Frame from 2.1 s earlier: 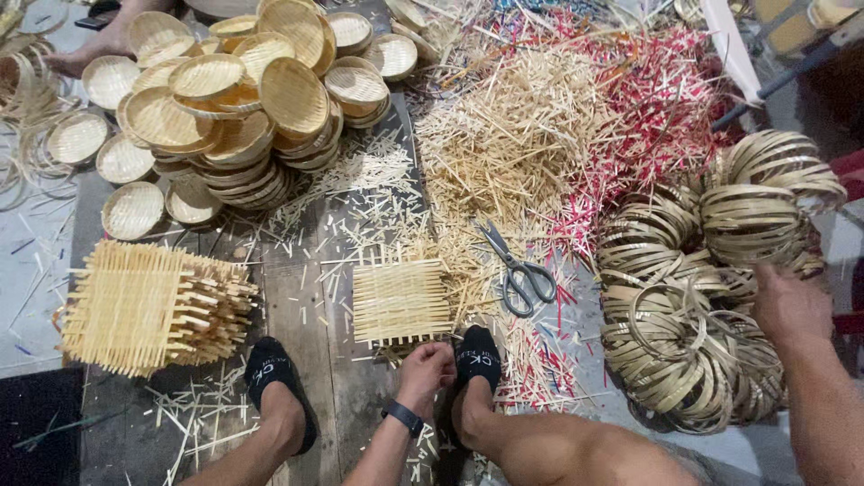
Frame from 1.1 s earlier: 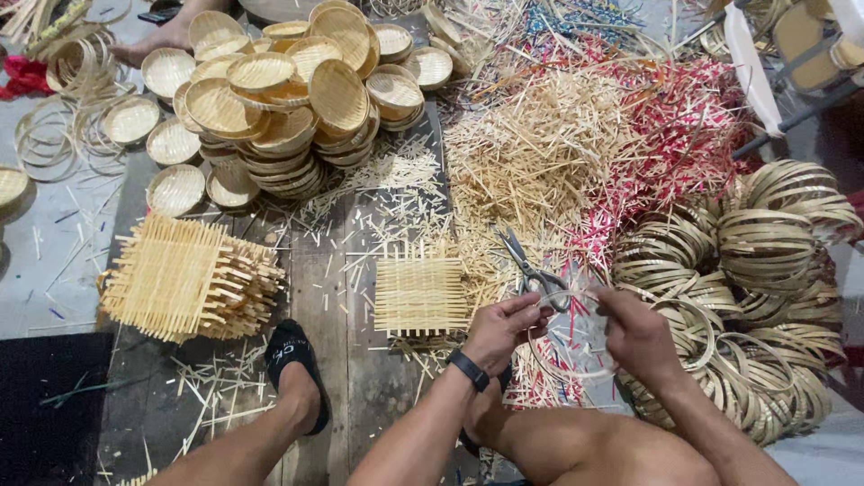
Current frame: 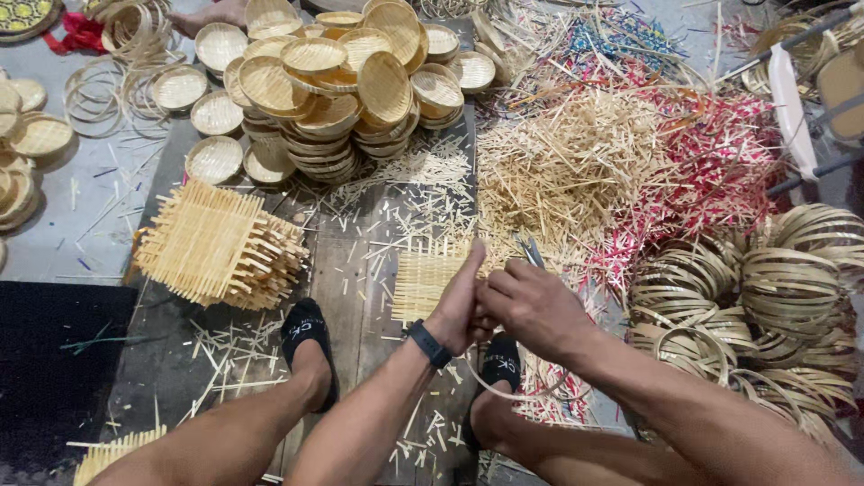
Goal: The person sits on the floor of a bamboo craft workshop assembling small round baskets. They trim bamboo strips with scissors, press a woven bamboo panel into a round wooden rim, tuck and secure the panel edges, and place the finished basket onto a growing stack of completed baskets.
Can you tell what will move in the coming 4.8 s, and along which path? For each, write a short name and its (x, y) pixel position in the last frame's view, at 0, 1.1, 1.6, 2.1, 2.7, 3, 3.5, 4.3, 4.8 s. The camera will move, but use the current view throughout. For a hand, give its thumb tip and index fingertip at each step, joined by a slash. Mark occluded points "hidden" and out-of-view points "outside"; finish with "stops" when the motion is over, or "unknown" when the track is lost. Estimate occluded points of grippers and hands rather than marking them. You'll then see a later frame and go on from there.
thin bamboo rim ring: (517, 354) (450, 295) (437, 293) (435, 303) (431, 305) (434, 304) (436, 304) (438, 308) (444, 305)
left hand: (470, 242)/(474, 297) (424, 247)/(417, 262) (403, 255)/(405, 266) (406, 295)/(402, 289) (405, 300)/(397, 295) (407, 296)/(399, 293) (408, 297)/(399, 293) (410, 300)/(400, 296) (449, 277)/(448, 273)
right hand: (487, 311)/(486, 295) (487, 249)/(482, 275) (476, 278)/(471, 278) (465, 301)/(471, 295) (462, 302)/(468, 297) (462, 300)/(468, 295) (463, 302)/(468, 297) (463, 305)/(467, 299) (461, 309)/(467, 321)

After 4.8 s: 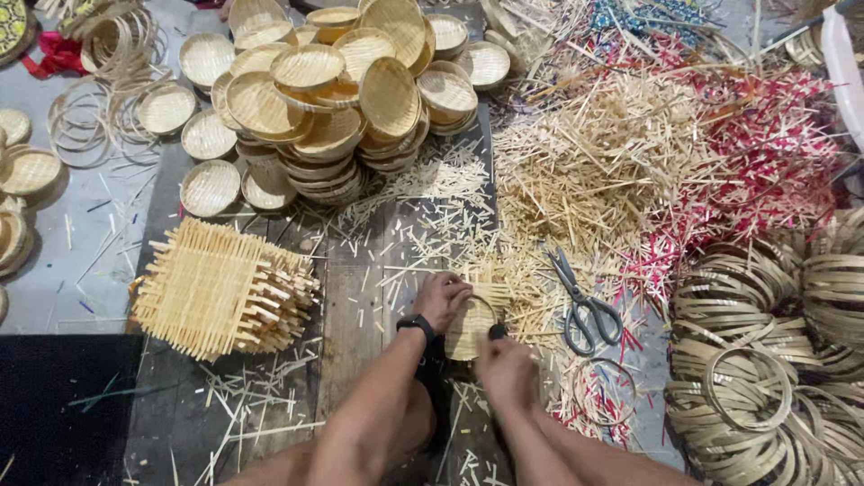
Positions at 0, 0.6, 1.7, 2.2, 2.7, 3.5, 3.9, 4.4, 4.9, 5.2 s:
large metal scissors: (581, 304) (581, 304) (581, 304) (581, 304) (581, 304) (569, 320) (539, 339) (529, 326) (524, 315) (523, 312)
woven bamboo panel: (470, 324) (471, 323) (465, 319) (464, 320) (472, 309) (469, 299) (467, 306) stops
thin bamboo rim ring: (467, 327) (470, 328) (466, 325) (466, 324) (468, 306) (465, 309) (464, 316) stops
round wooden mold with handle: hidden hidden hidden hidden (460, 301) (466, 308) (466, 314) (474, 320) (466, 313) (464, 315)
left hand: (469, 294)/(469, 289) (471, 287)/(468, 292) (457, 287)/(451, 289) (451, 293)/(444, 301) (472, 332)/(478, 321) (469, 320)/(479, 286) (471, 331)/(462, 291) (462, 339)/(477, 299) (482, 338)/(478, 302) (478, 339)/(482, 306)
right hand: (486, 333)/(493, 345) (468, 353)/(461, 372) (476, 295)/(486, 300) (496, 285)/(500, 289) (600, 318)/(609, 326) (564, 351)/(575, 344) (539, 364)/(555, 353) (539, 347)/(557, 335) (537, 335)/(554, 326) (530, 339)/(552, 319)

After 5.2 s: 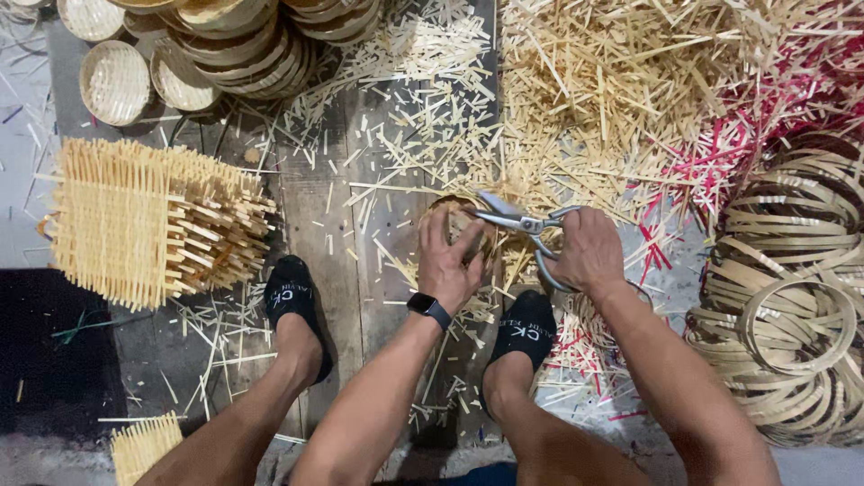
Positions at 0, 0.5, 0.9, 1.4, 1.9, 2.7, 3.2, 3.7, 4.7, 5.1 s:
large metal scissors: (532, 225) (527, 226) (531, 226) (534, 227) (520, 228) (515, 227) (525, 233) (533, 234) (595, 208) (595, 208)
woven bamboo panel: (456, 232) (460, 234) (454, 236) (457, 241) (454, 237) (456, 235) (449, 238) (453, 240) (468, 273) (469, 250)
thin bamboo rim ring: (456, 232) (460, 234) (454, 236) (457, 241) (454, 237) (456, 235) (449, 238) (453, 240) (468, 273) (469, 250)
round wooden mold with handle: (458, 229) (461, 231) (456, 234) (459, 243) (459, 238) (453, 237) (449, 239) (454, 245) (464, 275) (464, 245)
left hand: (474, 258)/(480, 220) (476, 263)/(484, 226) (463, 270)/(479, 239) (472, 260)/(448, 221) (460, 266)/(457, 227) (466, 266)/(466, 236) (460, 263)/(448, 219) (449, 266)/(453, 226) (446, 242)/(439, 239) (427, 247)/(440, 249)
right hand: (540, 252)/(570, 229) (541, 246)/(566, 229) (542, 248)/(570, 227) (544, 254)/(573, 231) (538, 246)/(563, 230) (546, 242)/(558, 225) (544, 250)/(562, 233) (549, 251)/(564, 243) (495, 258)/(502, 260) (497, 272)/(499, 278)

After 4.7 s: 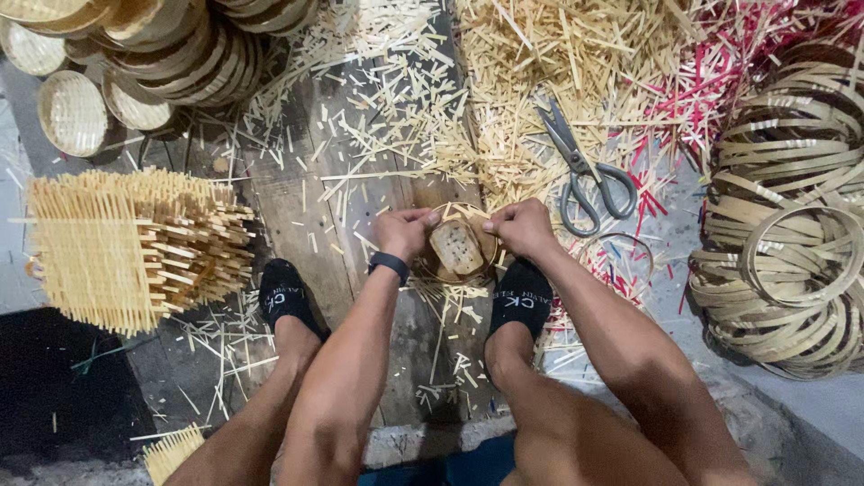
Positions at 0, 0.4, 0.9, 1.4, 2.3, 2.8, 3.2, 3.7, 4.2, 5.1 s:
woven bamboo panel: (458, 244) (454, 221) (457, 210) (446, 220) (259, 53) outside stops
thin bamboo rim ring: (458, 244) (454, 221) (457, 210) (446, 220) (259, 53) outside stops
round wooden mold with handle: (458, 247) (453, 216) (459, 209) (459, 222) (502, 214) (451, 213) (453, 213) (443, 205) (440, 211) hidden
woven bamboo panel: (90, 254) (90, 254) (90, 254) (90, 254) (90, 254) (90, 254) (90, 254) (83, 223) (47, 123) (441, 215)
left hand: (434, 216)/(427, 214) (415, 224)/(430, 224) (450, 236)/(453, 235) (436, 217)/(424, 213) (190, 79)/(241, 61) (437, 200)/(447, 207) (283, 172)/(224, 157) (173, 217)/(140, 209) (162, 195)/(163, 189) (404, 220)/(393, 209)
right hand: (487, 225)/(495, 226) (489, 238)/(492, 244) (488, 227)/(492, 230) (457, 233)/(475, 217) (538, 206)/(502, 205) (494, 209)/(466, 207) (473, 210)/(475, 207) (479, 209)/(478, 226) (507, 200)/(488, 212) (484, 222)/(491, 212)

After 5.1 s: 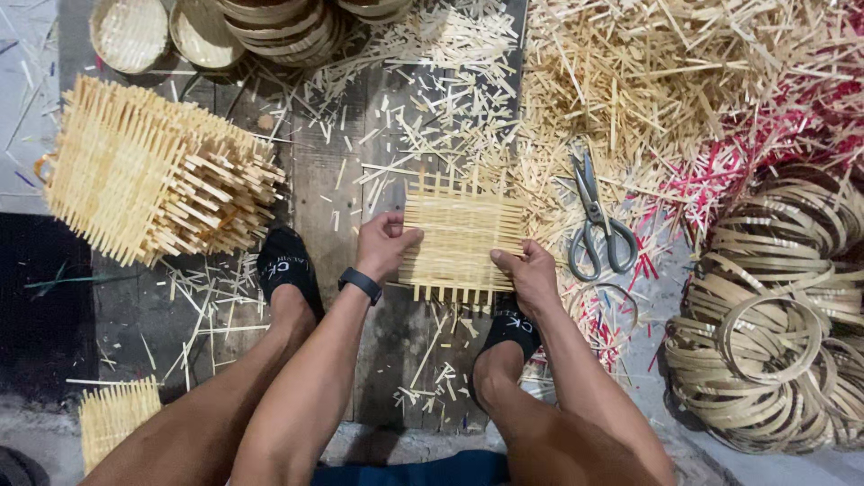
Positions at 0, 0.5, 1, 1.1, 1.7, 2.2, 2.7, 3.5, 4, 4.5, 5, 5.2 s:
thin bamboo rim ring: (603, 313) (603, 313) (603, 330) (603, 330) (564, 360) (528, 356) (461, 298) (459, 250) (459, 244) (458, 241) (458, 238) (464, 242)
woven bamboo panel: (462, 238) (462, 239) (454, 253) (453, 254) (460, 246) stops
left hand: (418, 233)/(410, 220) (443, 280)/(461, 250) (435, 295)/(452, 261) (435, 297)/(453, 261) (511, 188)/(511, 252) (471, 179)/(495, 213) (432, 166)/(428, 198) (423, 229)/(420, 220) (424, 218)/(420, 210) (428, 220)/(422, 210) (426, 221)/(420, 213) (453, 203)/(451, 197)
right hand: (495, 253)/(503, 246) (491, 259)/(499, 250) (605, 306)/(619, 303) (617, 318)/(631, 312) (523, 275)/(522, 253) (535, 225)/(533, 215) (545, 171)/(567, 219) (499, 232)/(507, 224) (494, 228)/(503, 220) (499, 227)/(506, 221) (502, 223)/(506, 218) (504, 236)/(501, 262)

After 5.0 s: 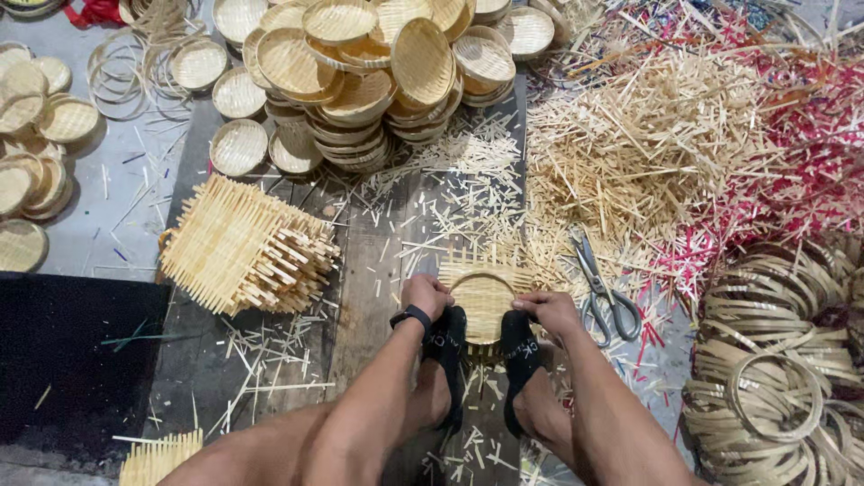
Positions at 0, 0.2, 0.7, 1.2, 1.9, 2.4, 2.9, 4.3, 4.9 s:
large metal scissors: (599, 290) (599, 290) (599, 290) (599, 290) (599, 290) (586, 299) (579, 364) (543, 318) (530, 312)
thin bamboo rim ring: (481, 306) (487, 308) (488, 312) (486, 324) (493, 292) (475, 324) (474, 309) (485, 313) (481, 313)
round wooden mold with handle: hidden hidden hidden hidden (493, 292) (479, 324) (477, 308) (487, 314) (485, 314)
woven bamboo panel: (483, 300) (488, 304) (489, 304) (489, 307) (515, 312) (503, 319) (501, 295) stops
left hand: (449, 300)/(444, 293) (473, 283)/(471, 278) (490, 271)/(491, 270) (486, 281)/(478, 285) (487, 304)/(491, 289) (487, 347)/(474, 307) (480, 319)/(476, 280) (505, 338)/(501, 298) (493, 340)/(509, 312)
right hand: (515, 301)/(518, 299) (519, 312)/(517, 337) (477, 343)/(476, 361) (507, 299)/(512, 305) (633, 334)/(650, 328) (587, 339)/(612, 319) (564, 373)/(585, 374) (555, 338)/(577, 324) (547, 329)/(565, 318)

